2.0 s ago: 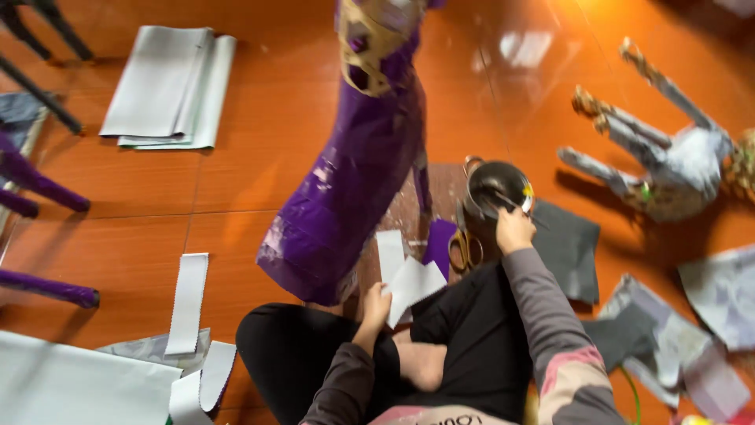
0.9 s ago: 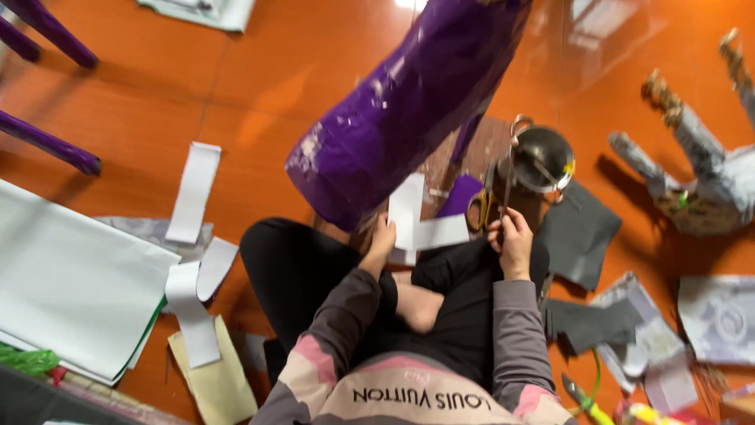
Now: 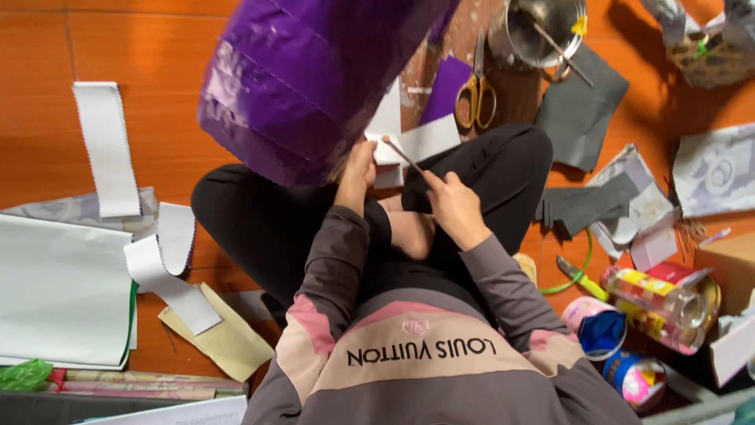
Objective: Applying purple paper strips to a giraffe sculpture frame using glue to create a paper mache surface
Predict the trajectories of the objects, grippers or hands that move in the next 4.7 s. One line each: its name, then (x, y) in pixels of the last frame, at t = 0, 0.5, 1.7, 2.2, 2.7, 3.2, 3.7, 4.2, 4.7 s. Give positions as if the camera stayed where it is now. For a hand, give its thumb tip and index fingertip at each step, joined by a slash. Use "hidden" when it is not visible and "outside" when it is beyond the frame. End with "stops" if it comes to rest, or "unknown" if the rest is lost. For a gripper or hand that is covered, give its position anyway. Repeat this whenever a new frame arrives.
wooden glue stick: (403, 156) (422, 194) (393, 110) (560, 41) (582, 64) stops
purple paper strip with white back: (385, 139) (384, 131) (377, 126) (386, 119) (386, 127) (395, 129) (384, 120) (416, 115) (497, 70)
left hand: (388, 135)/(378, 132) (377, 143)/(373, 144) (375, 143)/(369, 145) (381, 131)/(388, 127) (374, 138)/(382, 132) (391, 161)/(391, 142) (381, 145)/(386, 140) (421, 129)/(427, 119) (462, 80)/(485, 59)
right hand: (428, 194)/(423, 174) (438, 219)/(435, 208) (417, 152)/(404, 128) (518, 89)/(537, 67) (421, 160)/(411, 158) (414, 156)/(418, 158) (403, 150)/(411, 146) (388, 162)/(390, 148) (486, 93)/(477, 49)

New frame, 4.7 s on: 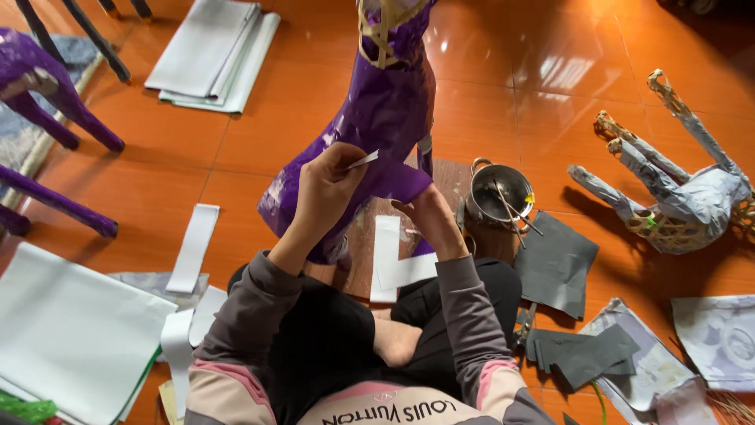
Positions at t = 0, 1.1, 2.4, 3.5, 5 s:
wooden glue stick: (511, 216) (511, 216) (511, 216) hidden (516, 189)
purple paper strip with white back: (395, 177) (394, 50) (392, 51) hidden hidden
purple paper strip with white back: (414, 270) (414, 270) (414, 270) (414, 270) (393, 236)
left hand: (361, 168)/(365, 158) (371, 8)/(379, 1) outside unknown
right hand: (405, 198)/(401, 177) (436, 29)/(433, 41) (411, 60)/(430, 23) (465, 157)/(461, 146) (527, 217)/(525, 202)

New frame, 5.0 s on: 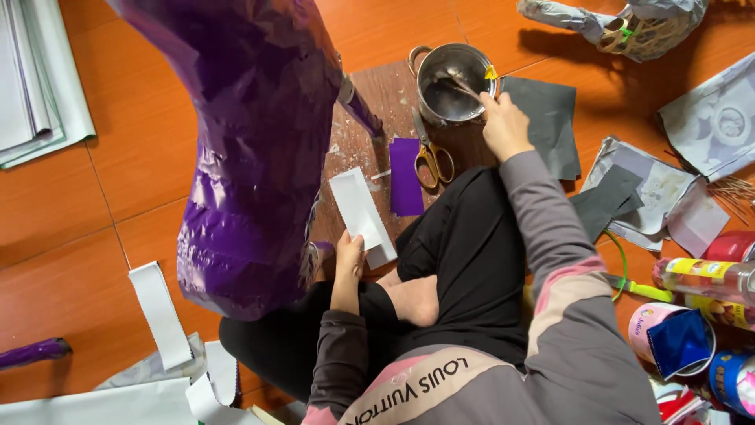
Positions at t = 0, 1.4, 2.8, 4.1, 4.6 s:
wooden glue stick: (467, 90) (420, 152) (397, 260) (444, 171) (475, 117)
purple paper strip with white back: (354, 207) (345, 222) (348, 233) (353, 198) (390, 240)
left hand: (362, 233)/(354, 223) (351, 231)/(346, 227) (349, 228)/(350, 221) (337, 195)/(350, 182) (351, 207)/(368, 208)
right hand: (492, 115)/(483, 96) (425, 185)/(415, 185) (422, 283)/(415, 268) (466, 198)/(453, 184) (397, 220)/(387, 222)

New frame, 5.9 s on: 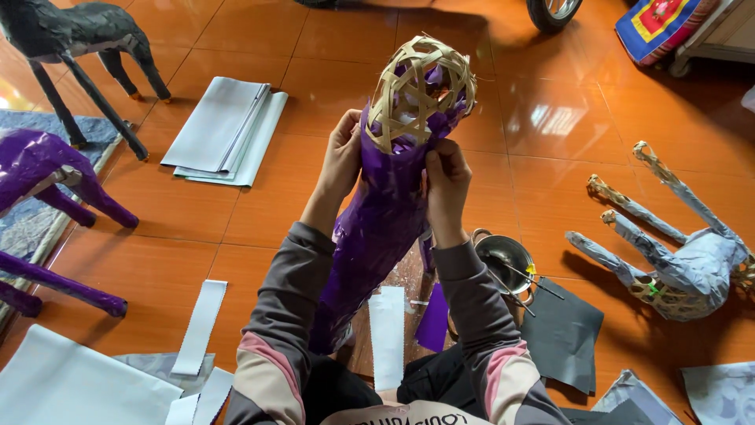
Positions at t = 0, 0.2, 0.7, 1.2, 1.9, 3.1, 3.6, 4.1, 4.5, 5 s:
wooden glue stick: (512, 295) (512, 295) (512, 295) (512, 295) (512, 295) (512, 295) (512, 295) (512, 295) (498, 278) (510, 281)
purple paper strip with white back: (434, 319) (434, 319) (434, 319) (434, 319) (434, 319) (439, 310) (437, 311) (415, 323) (428, 328) (415, 317)
left hand: (364, 120)/(370, 122) (371, 121)/(373, 127) (374, 124)/(375, 127) (387, 132)/(381, 120) (351, 135)/(356, 170) (405, 359)/(413, 356) (388, 363)/(393, 362) (404, 349)/(404, 322) (416, 331)/(415, 324) (403, 323)/(405, 319)
right hand: (434, 152)/(433, 156) (429, 150)/(429, 157) (423, 147)/(424, 146) (428, 153)/(407, 139) (438, 147)/(432, 153) (411, 355)/(414, 338) (425, 344)/(426, 331) (418, 336)/(418, 328) (501, 292)/(505, 281) (524, 294)/(528, 295)

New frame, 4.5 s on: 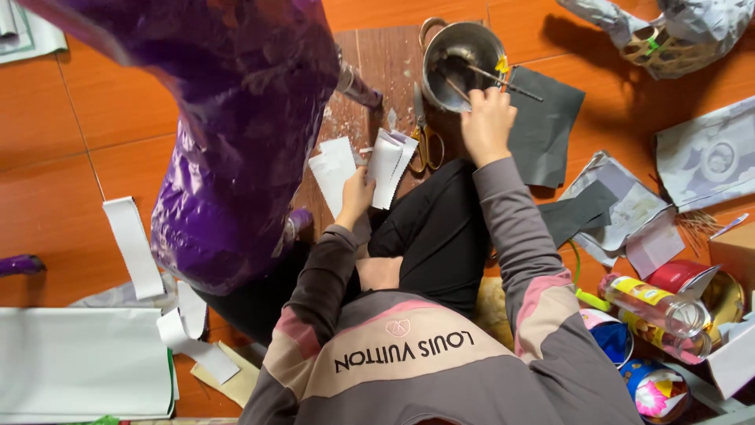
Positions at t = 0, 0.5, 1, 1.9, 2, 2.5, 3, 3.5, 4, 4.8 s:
wooden glue stick: (459, 91) (474, 89) (426, 197) (379, 238) (378, 236) (343, 182) (354, 165) (341, 181) (417, 135) (435, 119)
purple paper strip with white back: (387, 169) (368, 163) (347, 194) (350, 199) (350, 197) (345, 196) (342, 192) (340, 192) (335, 187) (326, 244)
purple paper strip with white back: (401, 153) (388, 164) stops
left hand: (373, 181)/(370, 173) (355, 180)/(356, 173) (330, 200)/(330, 195) (340, 199)/(343, 200) (340, 200)/(343, 199) (338, 204)/(342, 203) (338, 207)/(341, 207) (336, 208)/(339, 208) (335, 200)/(342, 195) (303, 239)/(299, 226)
right hand: (463, 117)/(467, 100) (491, 110)/(496, 109) (418, 198)/(411, 188) (395, 262)/(387, 248) (394, 260)/(386, 246) (369, 218)/(354, 196) (380, 210)/(366, 186) (370, 215)/(353, 197) (426, 181)/(418, 163) (324, 249)/(315, 243)

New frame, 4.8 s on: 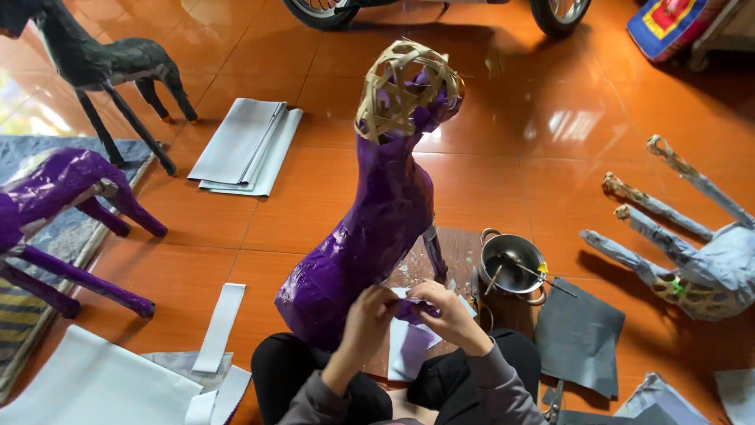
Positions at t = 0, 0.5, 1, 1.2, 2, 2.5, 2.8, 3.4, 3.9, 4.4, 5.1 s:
purple paper strip with white back: (412, 311) (373, 167) (400, 138) (401, 138) (396, 134) (398, 132) hidden hidden hidden hidden hidden
left hand: (394, 309)/(395, 298) (327, 165)/(329, 162) (371, 116)/(378, 122) (376, 115)/(379, 123) (381, 129)/(378, 115) (355, 121)/(371, 154) (351, 136)/(373, 133) (395, 364)/(401, 367) (389, 352)/(391, 356) (398, 351)/(397, 353) (395, 349)/(393, 347)
right hand: (411, 310)/(407, 304) (436, 184)/(440, 182) (432, 148)/(432, 155) (429, 143)/(430, 151) (427, 144)/(428, 147) (441, 129)/(461, 112) (465, 144)/(488, 125) (396, 373)/(409, 362) (409, 366)/(411, 358) (412, 363)/(412, 351) (526, 323)/(521, 314)

